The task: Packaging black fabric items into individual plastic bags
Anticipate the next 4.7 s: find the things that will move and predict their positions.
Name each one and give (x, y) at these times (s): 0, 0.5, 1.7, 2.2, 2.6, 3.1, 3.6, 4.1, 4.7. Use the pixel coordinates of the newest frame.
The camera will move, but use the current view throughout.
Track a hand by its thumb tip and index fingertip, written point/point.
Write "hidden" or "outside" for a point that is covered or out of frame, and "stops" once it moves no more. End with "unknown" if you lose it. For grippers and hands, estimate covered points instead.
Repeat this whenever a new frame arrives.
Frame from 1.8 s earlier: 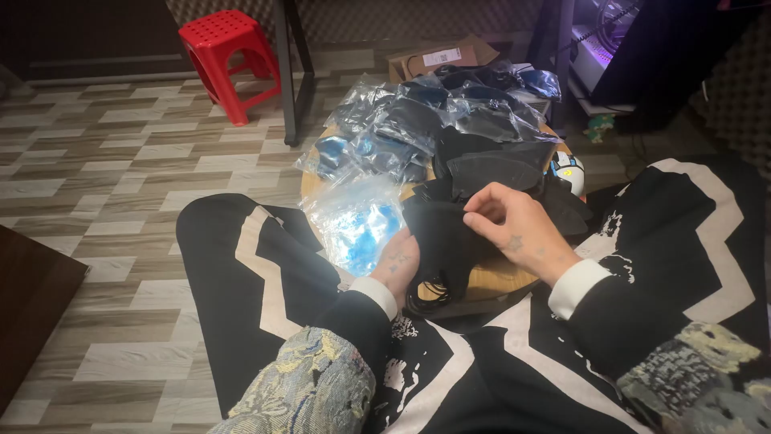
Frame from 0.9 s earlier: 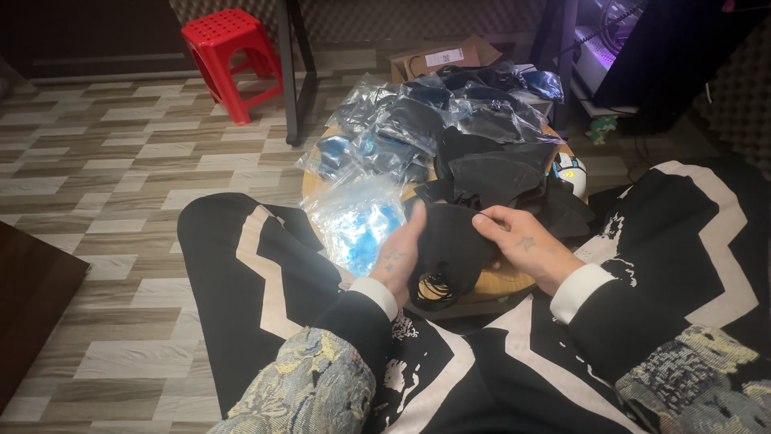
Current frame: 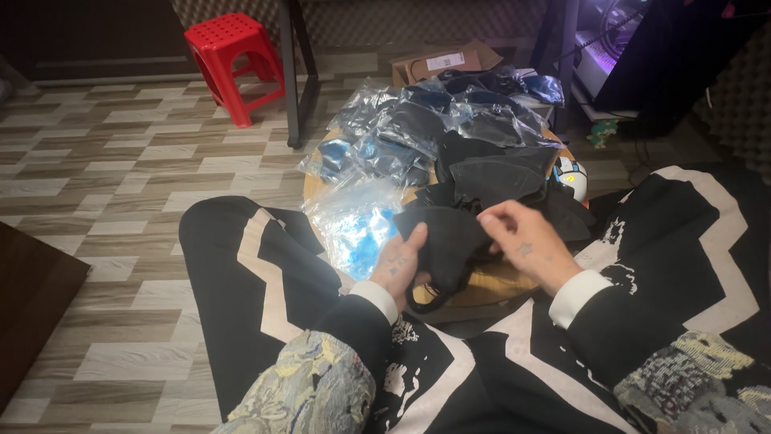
black fabric mask: (496, 175) (496, 175) (506, 178) (442, 236) (449, 243) (453, 246) hidden hidden hidden
left hand: (425, 215)/(421, 229) (421, 214)/(416, 227) (420, 214)/(414, 224) (431, 211)/(424, 222) (446, 215)/(445, 236) (432, 208)/(431, 232) (408, 199)/(440, 199) (434, 216)/(429, 230) (420, 215)/(411, 228)
right hand: (483, 221)/(483, 219) (507, 195)/(511, 178) (542, 170)/(540, 164) (479, 222)/(472, 214) (484, 233)/(486, 226) (478, 229)/(474, 230) (479, 223)/(467, 233) (479, 217)/(481, 217) (504, 194)/(514, 173)

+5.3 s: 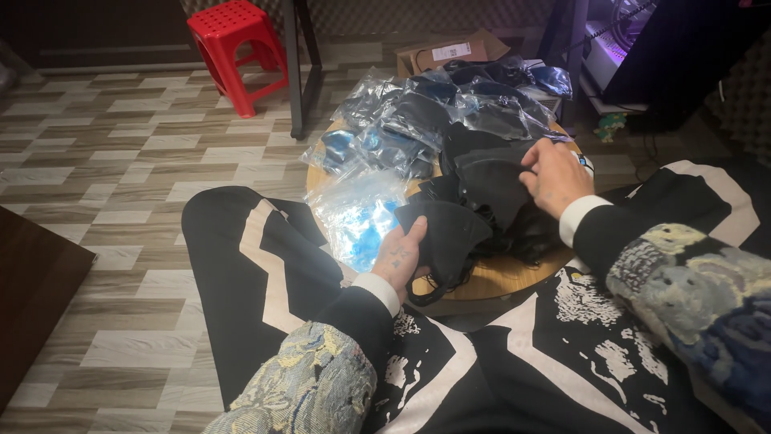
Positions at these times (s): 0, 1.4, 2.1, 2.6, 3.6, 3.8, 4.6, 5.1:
black fabric mask: (496, 174) (465, 237) (466, 234) hidden hidden hidden hidden hidden
black fabric mask: hidden (505, 170) (505, 170) (505, 170) (505, 170) (500, 171) (528, 168) (452, 230)
left hand: (425, 211)/(417, 221) (436, 194)/(444, 221) (415, 185)/(443, 176) (442, 191)/(445, 206) (427, 213)/(421, 222) (427, 213)/(420, 220) (411, 212)/(425, 217) (431, 211)/(426, 215)
right hand: (525, 180)/(528, 165) (495, 228)/(497, 221) (492, 214)/(485, 226) (484, 211)/(480, 217) (511, 200)/(521, 165) (512, 201)/(526, 162) (568, 153)/(565, 149) (492, 215)/(485, 207)

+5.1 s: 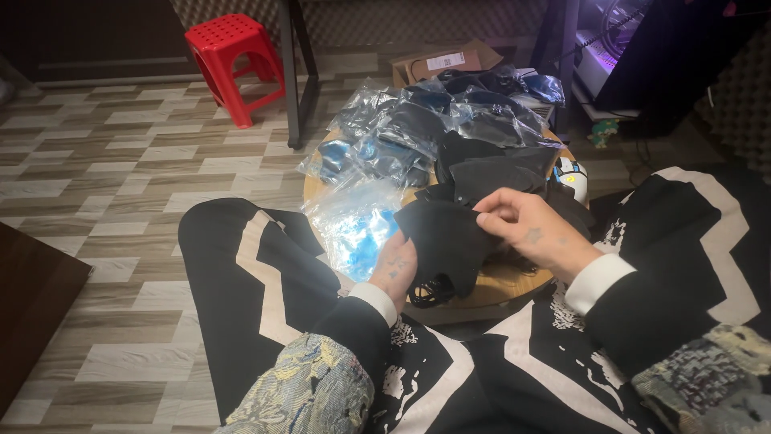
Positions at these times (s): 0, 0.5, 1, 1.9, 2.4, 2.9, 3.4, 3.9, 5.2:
stack of black fabric masks: (442, 248) (449, 245) (452, 242) (449, 240) (444, 236) (442, 236) (441, 236) (434, 234) (452, 244)
black fabric mask: (494, 175) (494, 175) (494, 175) (494, 175) (494, 175) (494, 175) (493, 172) (524, 153) (454, 237)
left hand: (424, 219)/(420, 223) (410, 190)/(424, 217) (428, 203)/(418, 220) (402, 181)/(437, 184) (425, 213)/(422, 222) (413, 217)/(409, 225) (414, 218)/(410, 227) (407, 221)/(414, 225) (427, 198)/(420, 220)
right hand: (484, 222)/(478, 214) (486, 224)/(489, 217) (479, 217)/(482, 210) (479, 211)/(472, 223) (497, 195)/(500, 191) (500, 195)/(518, 166) (523, 183)/(535, 164) (572, 150)/(567, 143) (480, 223)/(488, 210)

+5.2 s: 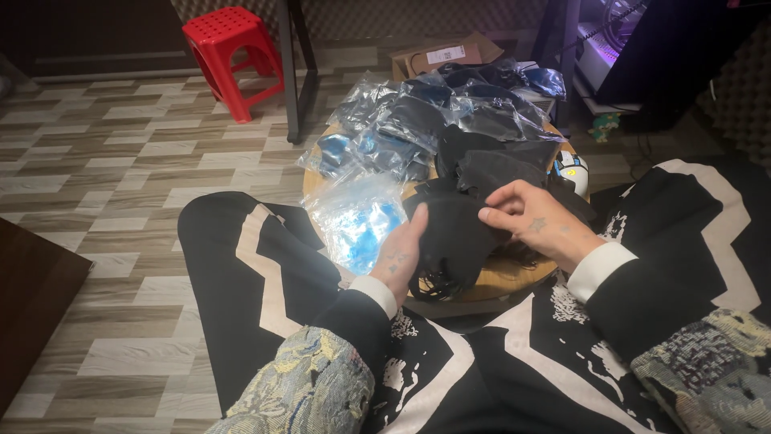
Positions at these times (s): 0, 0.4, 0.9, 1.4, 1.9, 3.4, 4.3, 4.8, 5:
stack of black fabric masks: (452, 239) (451, 234) (456, 236) (467, 221) (482, 209) (486, 193) (473, 173) (467, 191) (461, 194)
clear plastic bag: hidden (357, 218) (357, 218) (357, 218) (363, 219) (375, 218) (413, 229) (440, 219) (442, 213)
left hand: (427, 192)/(420, 215) (399, 180)/(431, 178) (403, 185)/(435, 182) (438, 215)/(431, 210) (377, 226)/(347, 220) (378, 185)/(371, 187) (430, 214)/(419, 204) (448, 204)/(437, 193) (441, 195)/(430, 184)
right hand: (480, 218)/(489, 204) (481, 211)/(476, 220) (483, 211)/(480, 226) (472, 222)/(476, 223) (495, 206)/(494, 212) (498, 196)/(499, 194) (487, 175)/(484, 168) (465, 197)/(470, 191) (478, 191)/(481, 192)

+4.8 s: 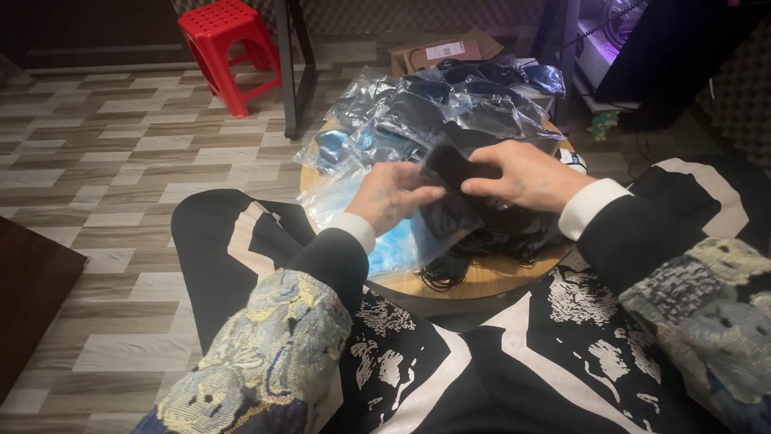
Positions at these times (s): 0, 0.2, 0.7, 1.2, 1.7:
stack of black fabric masks: (464, 183) (458, 187) (449, 203) (447, 199) (408, 168)
clear plastic bag: (436, 211) (439, 205) (446, 202) (447, 198) (408, 162)
left hand: (444, 196)/(434, 185) (438, 187)/(427, 176) (431, 153)/(391, 111) (439, 190)/(424, 177) (387, 166)/(368, 160)
right hand: (462, 190)/(467, 183) (475, 184)/(479, 184) (479, 206)/(482, 210) (463, 204)/(466, 198) (512, 177)/(507, 180)

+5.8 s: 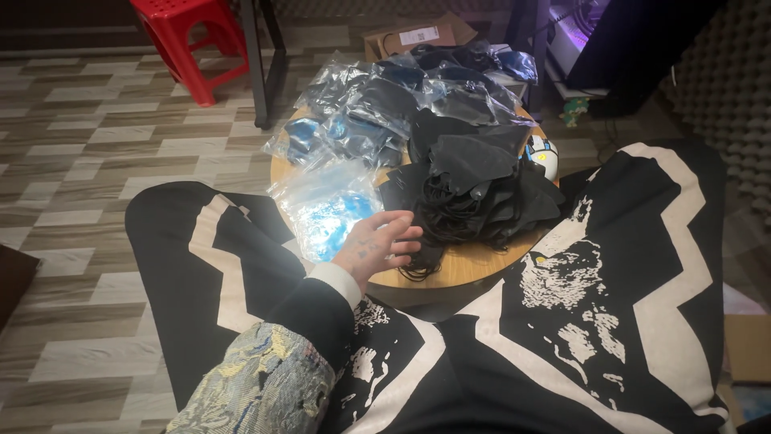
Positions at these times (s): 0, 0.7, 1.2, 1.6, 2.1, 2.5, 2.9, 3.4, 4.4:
black fabric mask: (472, 163) (472, 163) (463, 158) (477, 154) (456, 178) (411, 226) (405, 227) (405, 223) (400, 222)
black fabric mask: hidden hidden hidden hidden hidden (467, 156) (467, 156) (470, 161) (491, 154)
left hand: (408, 217)/(408, 215) (401, 223)/(403, 219) (401, 223)/(404, 220) (401, 223)/(403, 220) (411, 188)/(405, 193) (408, 209)/(400, 218) (405, 219)/(397, 217) (410, 217)/(403, 214) (398, 210)/(384, 209)

